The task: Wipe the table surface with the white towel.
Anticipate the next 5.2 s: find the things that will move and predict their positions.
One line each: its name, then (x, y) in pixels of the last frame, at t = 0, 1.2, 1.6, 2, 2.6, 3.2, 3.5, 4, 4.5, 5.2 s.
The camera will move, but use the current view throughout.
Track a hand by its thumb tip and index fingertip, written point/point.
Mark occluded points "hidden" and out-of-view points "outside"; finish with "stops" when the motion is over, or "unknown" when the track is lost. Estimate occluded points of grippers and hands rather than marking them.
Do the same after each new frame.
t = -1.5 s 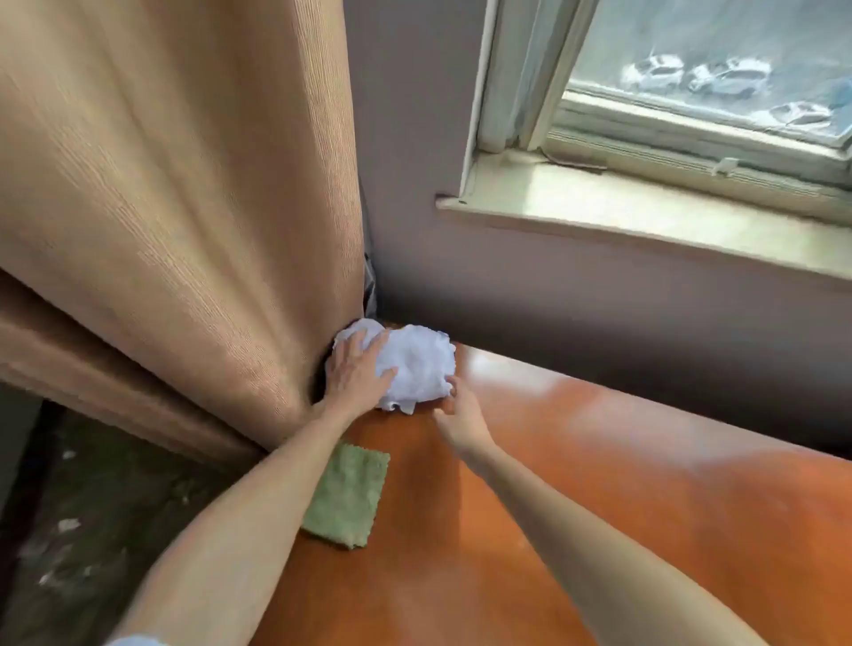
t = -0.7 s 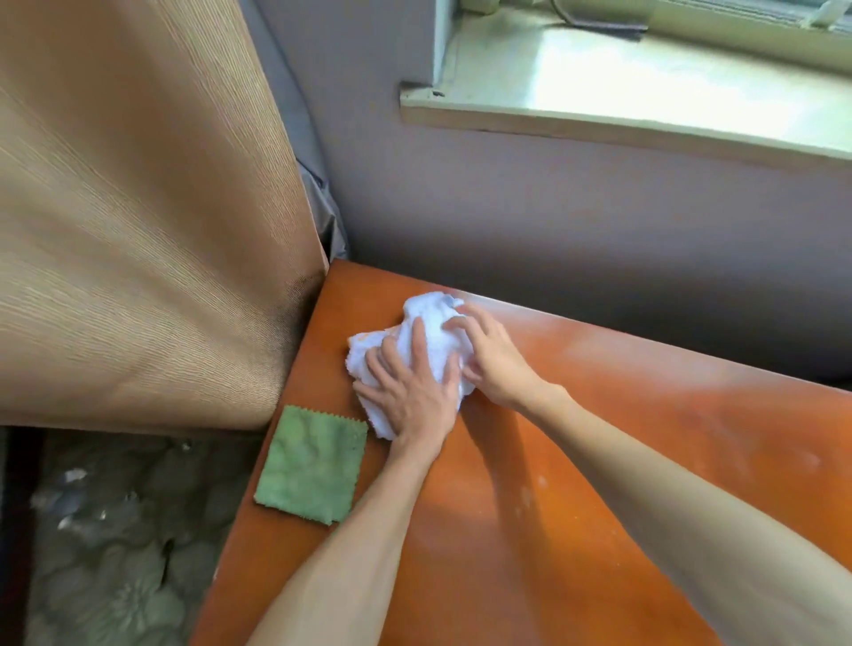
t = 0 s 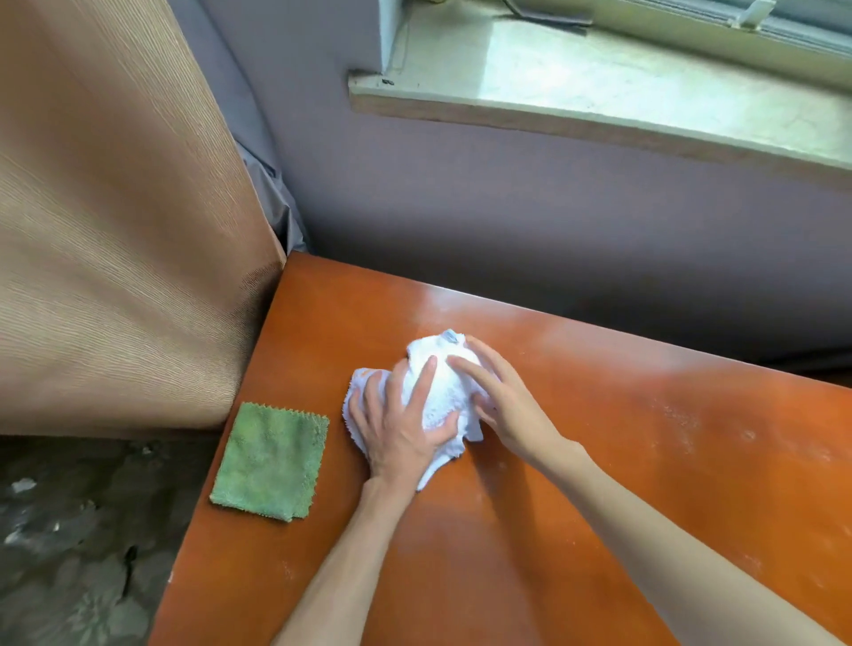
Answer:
white towel: (419, 404) (531, 420) (338, 309) (407, 328) (630, 443) (565, 427) (426, 370) (580, 411) (706, 442) (544, 373)
left hand: (451, 409)/(427, 361) (557, 452)/(531, 383) (382, 307)/(322, 266) (448, 340)/(394, 285) (661, 462)/(622, 402) (584, 450)/(559, 389) (448, 379)/(417, 323) (607, 422)/(585, 365) (741, 473)/(729, 401) (571, 373)/(537, 331)
right hand: (469, 395)/(452, 357) (580, 480)/(619, 426) (572, 489)/(614, 416) (572, 488)/(615, 416) (668, 480)/(659, 467) (675, 442)/(658, 402) (691, 475)/(689, 434) (704, 479)/(698, 437) (770, 498)/(767, 453) (803, 504)/(802, 464)

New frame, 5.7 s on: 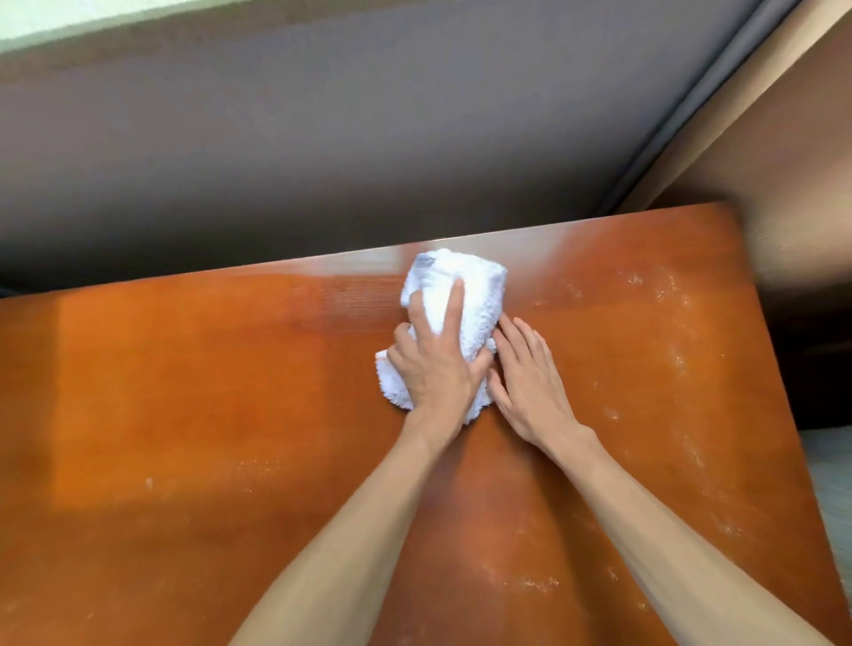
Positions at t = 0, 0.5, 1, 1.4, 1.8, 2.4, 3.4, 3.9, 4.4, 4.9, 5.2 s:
white towel: (445, 333) (345, 340) (289, 340) (527, 286) (431, 303) (270, 318) (439, 365) (486, 332) (721, 312) (416, 310) (455, 307)
left hand: (492, 347)/(452, 287) (380, 341)/(321, 295) (326, 326)/(259, 297) (567, 312)/(549, 243) (462, 330)/(440, 262) (292, 297)/(281, 283) (456, 382)/(432, 318) (519, 344)/(476, 285) (749, 348)/(759, 272) (452, 311)/(389, 267) (489, 298)/(435, 262)
right hand: (493, 367)/(494, 330) (602, 385)/(603, 347) (602, 386)/(604, 345) (603, 386)/(604, 349) (608, 385)/(608, 349) (608, 385)/(607, 345) (652, 388)/(645, 350) (737, 387)/(735, 354) (745, 386)/(739, 354) (743, 388)/(736, 356) (734, 391)/(733, 355)

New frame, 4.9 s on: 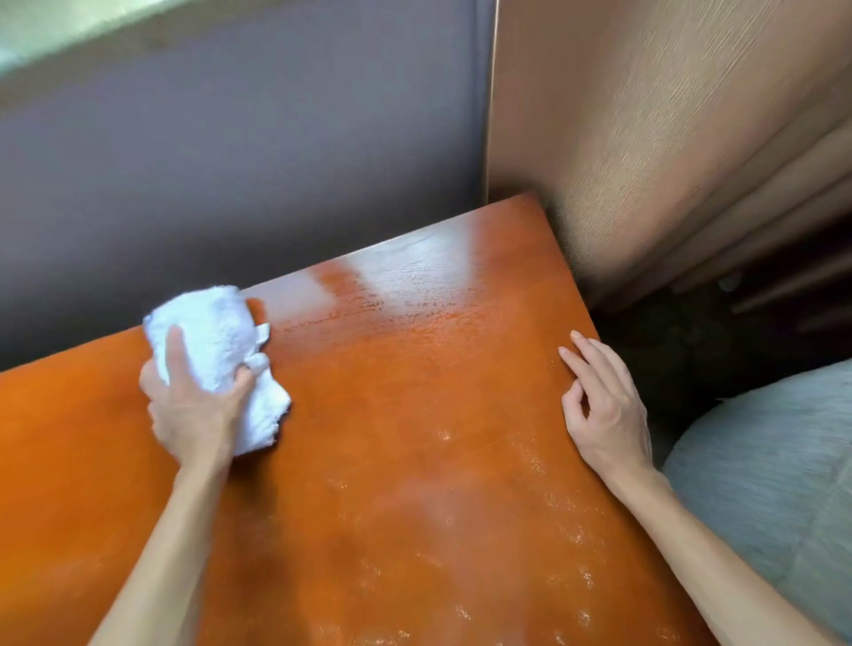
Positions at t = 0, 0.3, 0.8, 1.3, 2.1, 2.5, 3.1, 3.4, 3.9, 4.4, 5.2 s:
white towel: (216, 368) (261, 356) (533, 315) (407, 283) (527, 529) (444, 288) (536, 601) (520, 569) (510, 390) outside (356, 399)
left hand: (254, 361)/(180, 329) (301, 338)/(230, 314) (563, 351)/(557, 274) (435, 312)/(425, 226) (569, 583)/(577, 505) (483, 287)/(457, 232) outside/(594, 588) (568, 608)/(564, 526) (563, 407)/(533, 338) outside (388, 406)/(368, 344)
right hand: (575, 381)/(565, 348) (571, 385)/(564, 347) (585, 381)/(573, 357) (581, 383)/(572, 358) (654, 491)/(648, 447) (651, 493)/(646, 447) (674, 506)/(655, 461) (672, 495)/(656, 457) (674, 488)/(648, 460) (698, 489)/(661, 462) (554, 508)/(544, 454)

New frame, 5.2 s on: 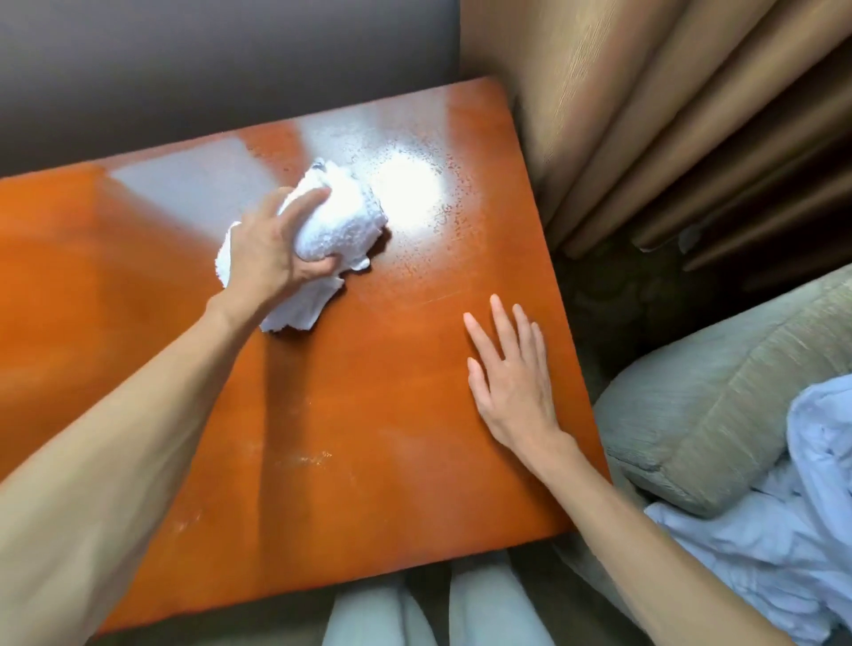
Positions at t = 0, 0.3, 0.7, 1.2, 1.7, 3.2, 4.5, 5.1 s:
white towel: (306, 246) (296, 392) (302, 491) (233, 250) (311, 521) (174, 543) (154, 535) outside
left hand: (336, 259)/(323, 195) (331, 423)/(325, 353) (327, 542)/(341, 464) (270, 242)/(239, 187) (333, 581)/(354, 503) (208, 597)/(206, 516) (205, 564)/(175, 492) (13, 380)/outside
right hand: (476, 359)/(474, 312) (407, 354)/(406, 312) (412, 350)/(411, 308) (415, 348)/(412, 308) (415, 345)/(410, 308) (264, 381)/(269, 337) stops

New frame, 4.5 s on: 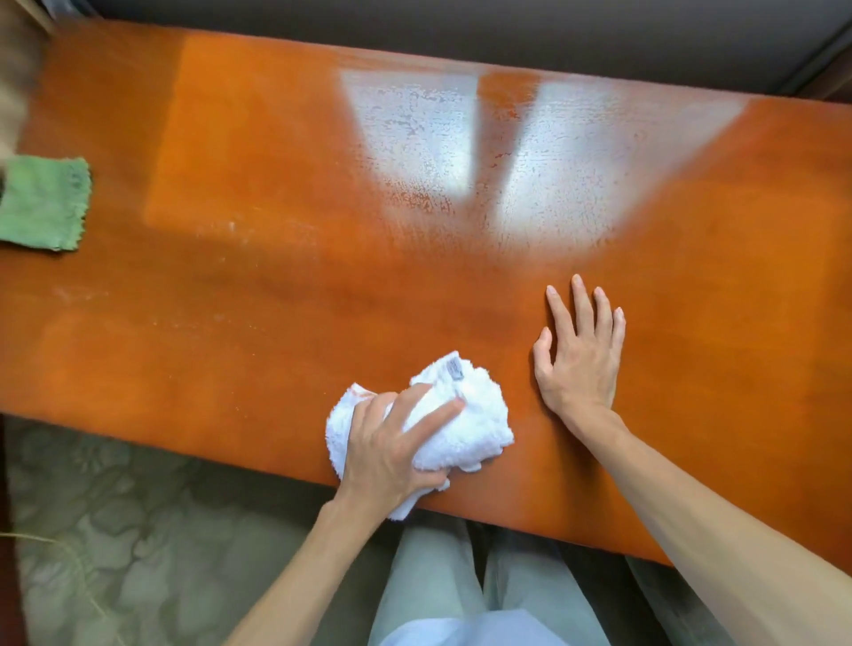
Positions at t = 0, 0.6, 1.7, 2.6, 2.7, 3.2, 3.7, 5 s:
white towel: (419, 428) (311, 223) (233, 351) (241, 320) (241, 372) (167, 243) (180, 236) (61, 372)
left hand: (450, 471)/(456, 399) (333, 242)/(332, 176) (258, 391)/(267, 327) (268, 364)/(269, 289) (260, 425)/(270, 350) (202, 253)/(183, 195) (216, 242)/(193, 187) (80, 410)/(84, 345)
right hand: (548, 331)/(557, 289) (548, 333)/(561, 293) (380, 290)/(395, 253) (379, 288)/(396, 254) (380, 288)/(397, 255) (383, 290)/(397, 253) (382, 291)/(394, 253) (44, 205)/(97, 168)

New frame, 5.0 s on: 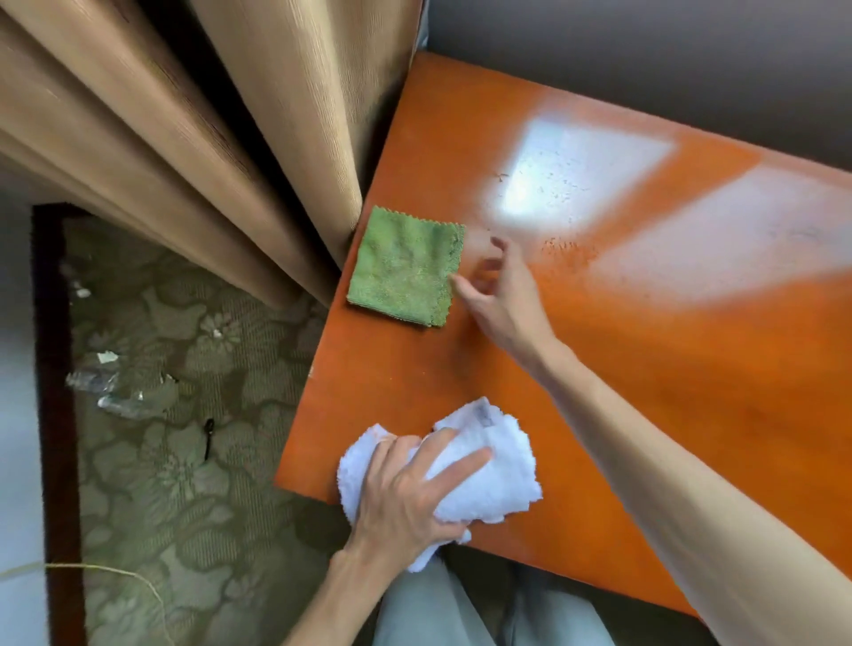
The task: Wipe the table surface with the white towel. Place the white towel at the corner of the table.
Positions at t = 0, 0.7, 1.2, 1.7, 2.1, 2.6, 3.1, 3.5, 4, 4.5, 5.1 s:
white towel: (442, 476) (408, 459) (407, 459) (403, 256) (412, 371) (418, 409) (490, 101) (486, 218) (475, 268) (563, 121) (422, 335)
green cloth: (406, 266) (371, 265) (591, 358) (586, 356) stops
left hand: (469, 524)/(485, 450) (444, 498)/(443, 423) (440, 494)/(446, 425) (438, 268)/(426, 201) (432, 422)/(459, 342) (435, 455)/(468, 395) (507, 126)/(535, 57) (504, 260)/(529, 200) (515, 310)/(519, 254) (595, 164)/(618, 96) (466, 392)/(477, 331)
right hand: (446, 280)/(487, 239) (385, 285)/(415, 251) (619, 345)/(607, 337) (596, 342)/(641, 300) (599, 341)/(640, 303) (602, 340)/(635, 308) (598, 344)/(626, 310) (600, 341)/(627, 308) (599, 342)/(625, 311) stops

